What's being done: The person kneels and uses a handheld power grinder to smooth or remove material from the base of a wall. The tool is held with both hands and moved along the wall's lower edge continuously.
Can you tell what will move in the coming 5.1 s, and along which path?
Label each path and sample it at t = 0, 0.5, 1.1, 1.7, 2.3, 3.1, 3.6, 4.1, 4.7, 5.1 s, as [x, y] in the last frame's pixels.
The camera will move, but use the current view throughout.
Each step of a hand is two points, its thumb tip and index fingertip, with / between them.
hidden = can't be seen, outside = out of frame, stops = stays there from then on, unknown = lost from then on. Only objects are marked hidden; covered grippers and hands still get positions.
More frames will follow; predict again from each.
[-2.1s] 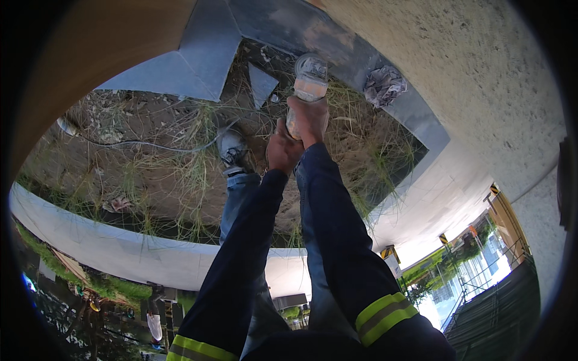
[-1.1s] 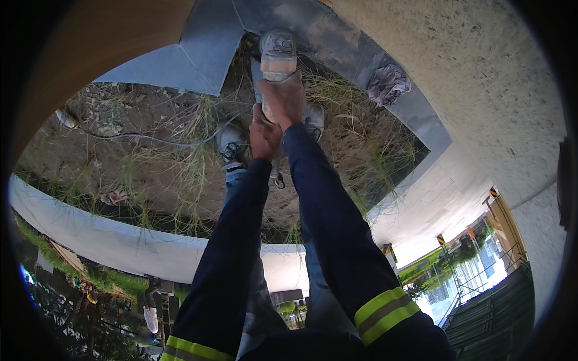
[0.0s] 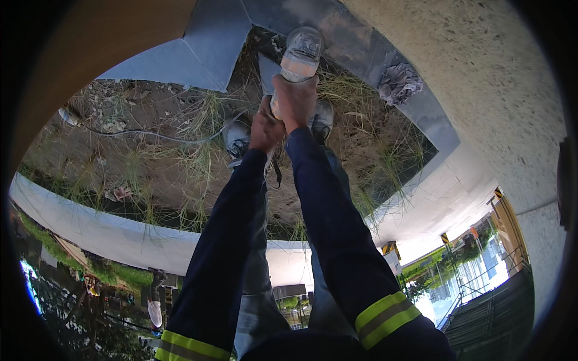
dusty orange corded grinder: [296, 76] [292, 74] [280, 66] [281, 71] [289, 67] [303, 77] [295, 72] [287, 69] [296, 75] [298, 73]
left hand: [289, 111]/[267, 95] [285, 112]/[269, 94] [283, 104]/[268, 91] [286, 108]/[266, 95] [276, 99]/[272, 87] [300, 111]/[284, 98] [302, 111]/[283, 94] [296, 108]/[280, 92] [283, 106]/[279, 93] [297, 107]/[280, 93]
right hand: [274, 78]/[297, 77] [273, 78]/[298, 76] [262, 73]/[290, 68] [263, 77]/[290, 72] [268, 72]/[295, 68] [283, 81]/[308, 79] [277, 79]/[303, 75] [272, 76]/[297, 71] [278, 79]/[302, 76] [279, 76]/[304, 73]

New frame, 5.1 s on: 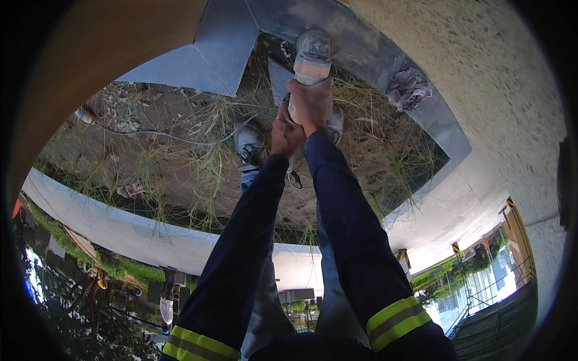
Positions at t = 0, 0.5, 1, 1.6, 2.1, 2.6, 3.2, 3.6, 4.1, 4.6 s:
dusty orange corded grinder: [310, 79] [302, 71] [297, 71] [295, 70] [301, 74] [308, 84] [313, 91] [338, 106] [334, 96] [320, 99]
left hand: [308, 112]/[293, 98] [309, 108]/[293, 97] [303, 106]/[291, 95] [308, 109]/[292, 95] [300, 103]/[292, 94] [306, 118]/[293, 102] [314, 126]/[297, 112] [329, 135]/[312, 123] [327, 128]/[311, 116] [316, 130]/[299, 122]
right hand: [290, 81]/[316, 79] [283, 78]/[309, 72] [280, 79]/[306, 72] [280, 79]/[307, 72] [281, 78]/[308, 73] [288, 87]/[313, 83] [299, 95]/[320, 92] [321, 103]/[333, 99] [318, 95]/[333, 92] [307, 100]/[323, 96]

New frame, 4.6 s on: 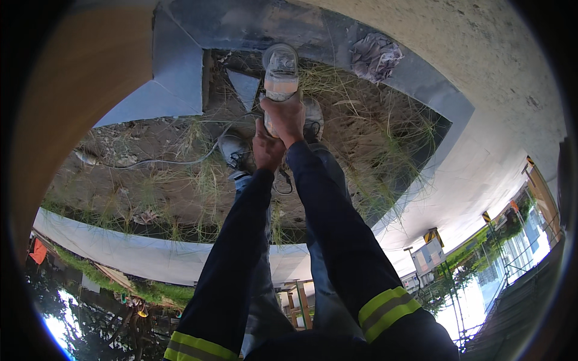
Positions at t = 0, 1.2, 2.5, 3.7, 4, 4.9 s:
dusty orange corded grinder: [282, 94] [283, 96] [280, 98] [305, 98] [266, 89] [253, 85]
left hand: [287, 126]/[270, 122] [287, 128]/[272, 125] [288, 130]/[273, 123] [298, 127]/[279, 116] [273, 120]/[259, 113] [265, 118]/[251, 110]
right hand: [266, 99]/[284, 90] [266, 104]/[285, 92] [266, 104]/[287, 93] [283, 97]/[298, 90] [250, 97]/[268, 84] [240, 94]/[263, 80]

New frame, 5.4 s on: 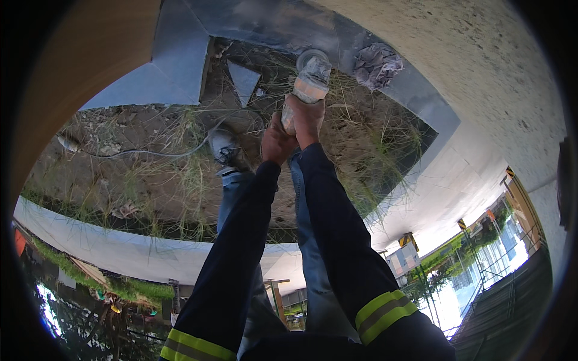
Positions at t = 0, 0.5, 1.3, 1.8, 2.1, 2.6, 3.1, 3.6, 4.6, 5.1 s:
dusty orange corded grinder: [307, 97] [257, 84] [271, 86] [295, 94] [283, 89] [289, 94] [310, 101] [258, 83] [285, 95] [270, 91]
left hand: [304, 127]/[283, 117] [260, 115]/[251, 106] [275, 117]/[259, 111] [295, 124]/[277, 116] [287, 121]/[270, 112] [292, 123]/[274, 114] [306, 129]/[289, 119] [270, 115]/[253, 105] [285, 134]/[264, 121] [252, 283]/[230, 259]
right hand: [287, 95]/[302, 88] [242, 89]/[264, 79] [254, 90]/[273, 81] [277, 95]/[293, 86] [268, 93]/[287, 84] [272, 96]/[291, 87] [290, 100]/[306, 93] [245, 91]/[267, 79] [266, 99]/[287, 91] [254, 96]/[275, 88]

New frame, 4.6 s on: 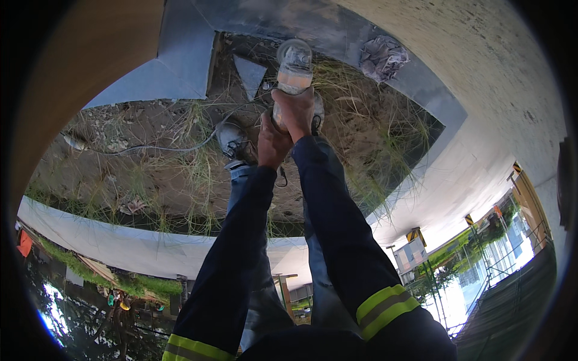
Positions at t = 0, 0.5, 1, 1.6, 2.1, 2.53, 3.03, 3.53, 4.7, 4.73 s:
dusty orange corded grinder: [294, 88] [279, 84] [307, 91] [289, 81] [269, 84] [291, 70] stops
left hand: [294, 127]/[273, 114] [260, 276]/[239, 251] [256, 265]/[236, 247] [253, 261]/[234, 246] [257, 262]/[239, 248] [258, 263]/[239, 250] [264, 263]/[245, 248] [268, 262]/[249, 249] stops
right hand: [275, 92]/[295, 85] [263, 89]/[284, 81] [288, 91]/[309, 90] [269, 84]/[293, 80] [254, 90]/[278, 79] [275, 77]/[298, 65] [272, 79]/[292, 64] [273, 73]/[296, 60] [270, 77]/[296, 62] [268, 77]/[295, 62]

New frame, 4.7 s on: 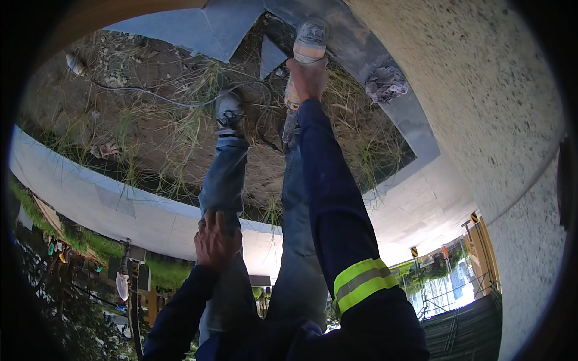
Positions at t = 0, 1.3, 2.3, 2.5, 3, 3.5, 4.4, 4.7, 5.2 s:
dusty orange corded grinder: [308, 60] [291, 42] [296, 60] [297, 56] [310, 67] [327, 83] [321, 79] [302, 64] [321, 79]
left hand: [235, 232]/[219, 214] [234, 227]/[219, 211] [225, 227]/[212, 210] stops
right hand: [288, 63]/[313, 58] [272, 44]/[300, 39] [280, 60]/[303, 60] [280, 56]/[302, 58] [293, 65]/[317, 68] [309, 77]/[328, 83] [305, 76]/[326, 79] [286, 64]/[310, 67] [306, 76]/[326, 80]

